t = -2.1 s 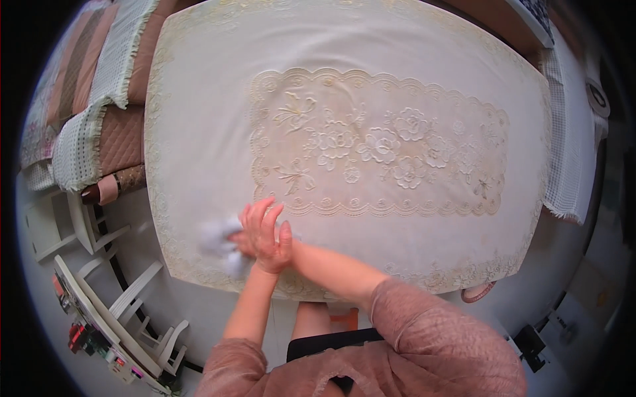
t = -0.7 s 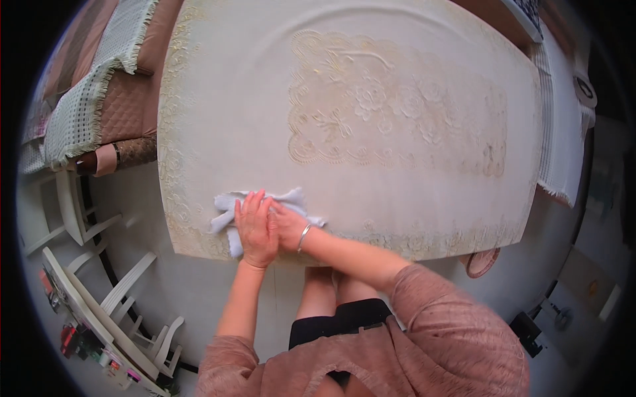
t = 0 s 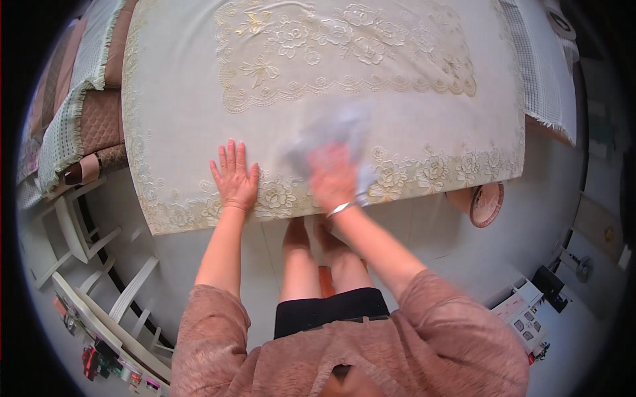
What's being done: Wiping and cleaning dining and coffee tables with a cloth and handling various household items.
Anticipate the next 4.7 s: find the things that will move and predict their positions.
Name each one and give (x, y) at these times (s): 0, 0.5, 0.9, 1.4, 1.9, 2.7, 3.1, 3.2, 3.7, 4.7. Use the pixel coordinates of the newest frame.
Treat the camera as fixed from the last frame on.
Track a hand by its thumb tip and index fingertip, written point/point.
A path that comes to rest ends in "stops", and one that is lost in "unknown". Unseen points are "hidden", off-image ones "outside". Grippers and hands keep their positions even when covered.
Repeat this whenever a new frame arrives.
white cleaning cloth: (333, 147) (445, 121) (184, 187) (293, 139) (262, 85) (223, 16) (172, 33) (250, 25) outside (173, 30)
left hand: (253, 166)/(237, 143) (257, 163)/(240, 141) (194, 227)/(185, 212) (131, 256)/(125, 247) (118, 210)/(117, 200) (108, 94)/(111, 89) (136, 27)/(143, 17) (151, 10)/outside (165, 5)/outside (150, 1)/outside
right hand: (328, 173)/(328, 156) (428, 124)/(439, 121) (203, 211)/(191, 198) (278, 150)/(299, 140) unknown

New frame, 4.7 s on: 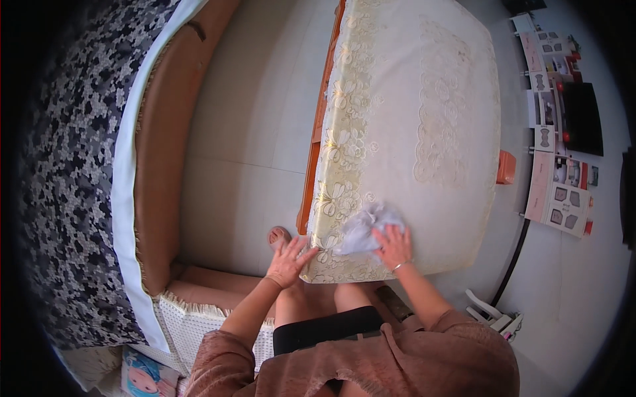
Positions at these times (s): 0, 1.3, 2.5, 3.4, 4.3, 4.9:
white cleaning cloth: (370, 230) (361, 137) (424, 86) outside outside (462, 27)
left hand: (305, 264)/(312, 246) (282, 132)/(294, 119) (380, 4)/(390, 6) outside outside (460, 17)/(469, 26)
right hand: (376, 246)/(377, 225) (352, 152)/(370, 141) (406, 66)/(414, 79) outside outside (457, 15)/(464, 25)

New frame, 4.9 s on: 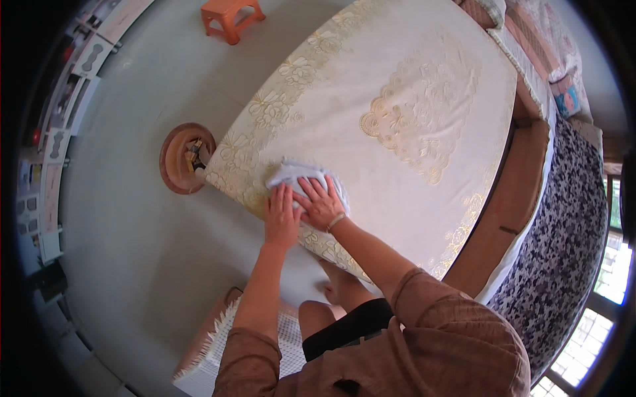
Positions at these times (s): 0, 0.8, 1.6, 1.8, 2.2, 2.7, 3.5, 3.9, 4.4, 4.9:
white cleaning cloth: (306, 186) (288, 125) (281, 131) (281, 133) (304, 131) (390, 182) (424, 156) (347, 4) outside outside
left hand: (299, 208)/(289, 187) (261, 144)/(267, 123) (240, 151)/(253, 135) (237, 147)/(251, 136) (251, 115)/(269, 109) (295, 71)/(313, 74) (321, 15)/(327, 19) outside outside outside
right hand: (298, 213)/(293, 190) (277, 140)/(283, 118) (266, 143)/(276, 121) (265, 143)/(276, 121) (293, 142)/(315, 134) (379, 169)/(389, 184) (427, 138)/(427, 156) (345, 8)/(341, 16) outside outside

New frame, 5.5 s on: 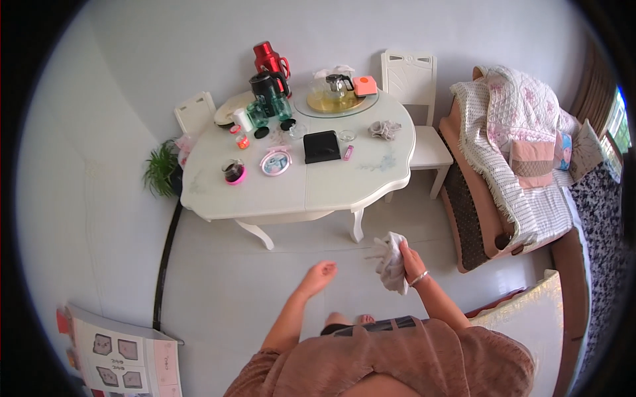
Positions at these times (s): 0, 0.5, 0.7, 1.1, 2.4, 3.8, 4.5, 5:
white cleaning cloth: (391, 262) (366, 197) (358, 189) (355, 175) (432, 301) (508, 341) (509, 358) (509, 351)
black tablet with stand: (321, 147) (322, 145) (324, 152) (316, 144) (409, 271) (505, 328) (526, 340) (527, 330)
left hand: (337, 271)/(336, 266) (315, 155)/(306, 145) (318, 150)/(312, 143) (311, 141)/(307, 143) (418, 257)/(418, 247) (509, 329)/(506, 331) (533, 324)/(524, 328) (529, 320)/(525, 318)
right hand: (403, 242)/(389, 251) (372, 178)/(363, 187) (365, 170)/(357, 181) (349, 164)/(348, 170) (428, 288)/(433, 287) (519, 333)/(517, 335) (518, 356)/(520, 353) (518, 349)/(517, 353)

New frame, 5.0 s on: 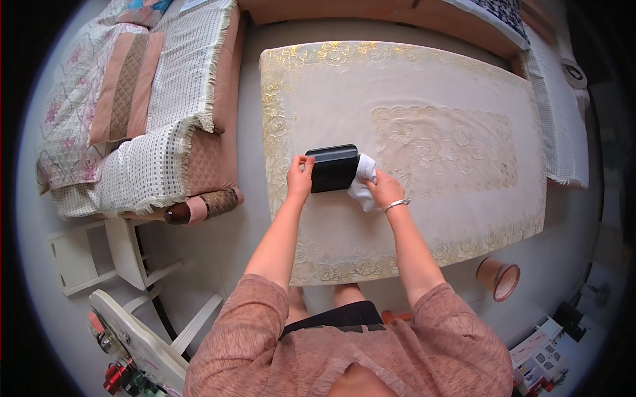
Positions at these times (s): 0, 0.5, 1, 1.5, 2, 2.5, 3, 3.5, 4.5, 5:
white cleaning cloth: (365, 183) (382, 166) (378, 189) (289, 297) (236, 385) (188, 386) (165, 376) stops
black tablet with stand: (332, 168) (336, 162) (340, 153) stops
left hand: (316, 158)/(311, 160) (322, 164)/(321, 150) (323, 185)/(302, 163) (283, 326)/(279, 308) outside outside outside outside outside outside
right hand: (364, 182)/(372, 178) (388, 169)/(396, 164) (378, 185)/(377, 173) (269, 311)/(271, 302) outside/(221, 396) outside/(177, 395) outside outside/(193, 396) outside outside

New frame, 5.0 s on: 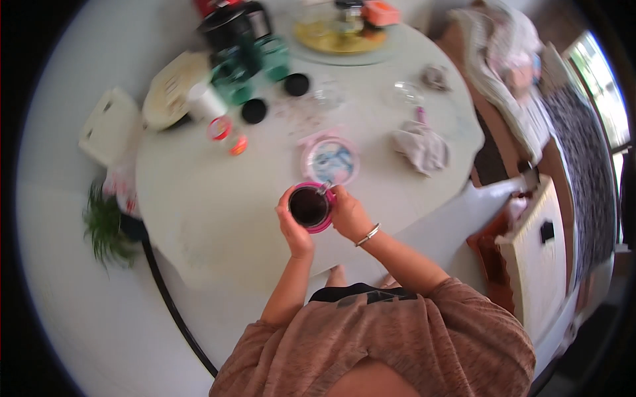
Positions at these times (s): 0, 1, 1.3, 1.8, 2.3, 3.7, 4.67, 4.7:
glass cup with pink coaster: (310, 206) (526, 288) (538, 290) (547, 294) (546, 306) (542, 305) hidden hidden
left hand: (276, 209)/(294, 189) (541, 275)/(539, 281) (553, 279)/(550, 285) (560, 285)/(556, 290) (558, 300)/(555, 303) (548, 289)/(550, 280) (490, 307)/(488, 305) (486, 311)/(484, 309)
right hand: (333, 202)/(331, 192) (524, 297)/(525, 296) (535, 300)/(536, 298) (546, 303)/(546, 302) (545, 313)/(545, 312) (532, 332)/(530, 331) (519, 270)/(521, 261) (519, 269)/(520, 259)

